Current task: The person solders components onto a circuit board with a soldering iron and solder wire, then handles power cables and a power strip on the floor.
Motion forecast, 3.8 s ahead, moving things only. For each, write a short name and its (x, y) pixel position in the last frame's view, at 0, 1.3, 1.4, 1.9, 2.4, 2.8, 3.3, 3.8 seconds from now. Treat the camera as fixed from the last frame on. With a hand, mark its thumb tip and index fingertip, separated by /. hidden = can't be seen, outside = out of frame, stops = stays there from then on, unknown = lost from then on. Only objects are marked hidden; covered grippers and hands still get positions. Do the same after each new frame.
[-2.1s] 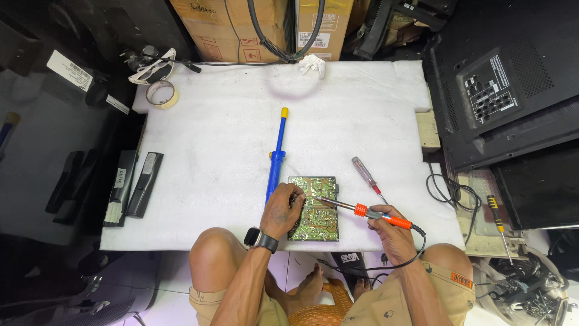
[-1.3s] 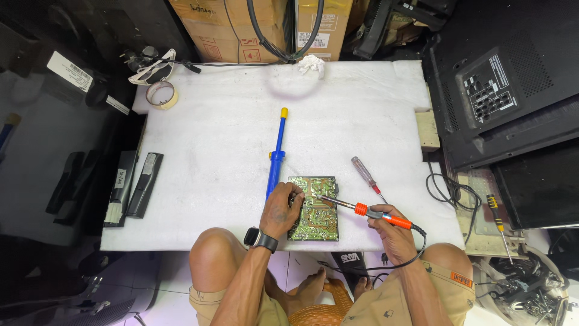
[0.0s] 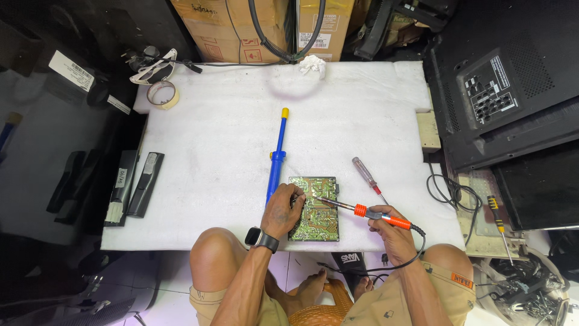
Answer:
left hand: (303, 197)/(301, 197) (303, 196)/(301, 198) (302, 196)/(299, 196) (294, 191)/(293, 191) (291, 190)/(289, 189) (293, 191)/(291, 191) stops
right hand: (369, 224)/(372, 210) (369, 223)/(372, 209) (370, 224)/(372, 210) (368, 226)/(369, 212) (367, 228)/(368, 217) (366, 229)/(369, 220) (365, 229)/(369, 221) (367, 232)/(363, 226)

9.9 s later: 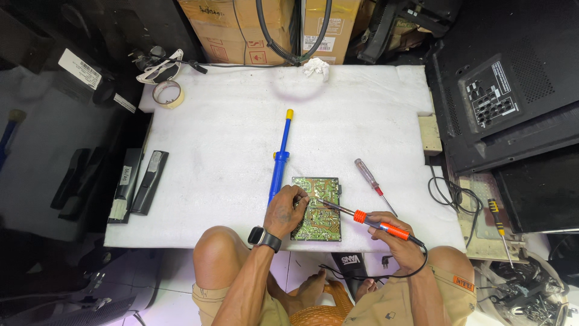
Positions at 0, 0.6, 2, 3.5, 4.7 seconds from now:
orange soldering iron: (365, 219) (367, 220) (369, 216) (378, 212) (370, 218)
right hand: (371, 231)/(368, 221) (372, 232)/(370, 223) (374, 228)/(371, 219) (378, 223)/(381, 212) (372, 228)/(372, 215)

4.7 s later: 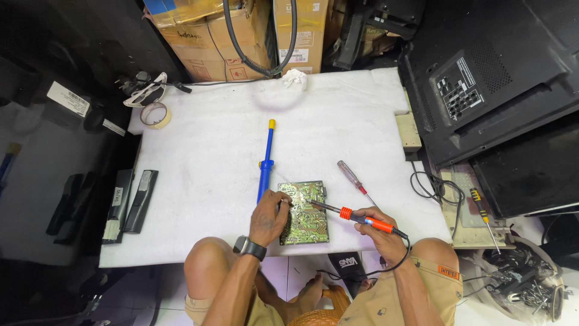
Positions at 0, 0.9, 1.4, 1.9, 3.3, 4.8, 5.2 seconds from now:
left hand: (284, 202)/(290, 202) (294, 204)/(296, 204) stops

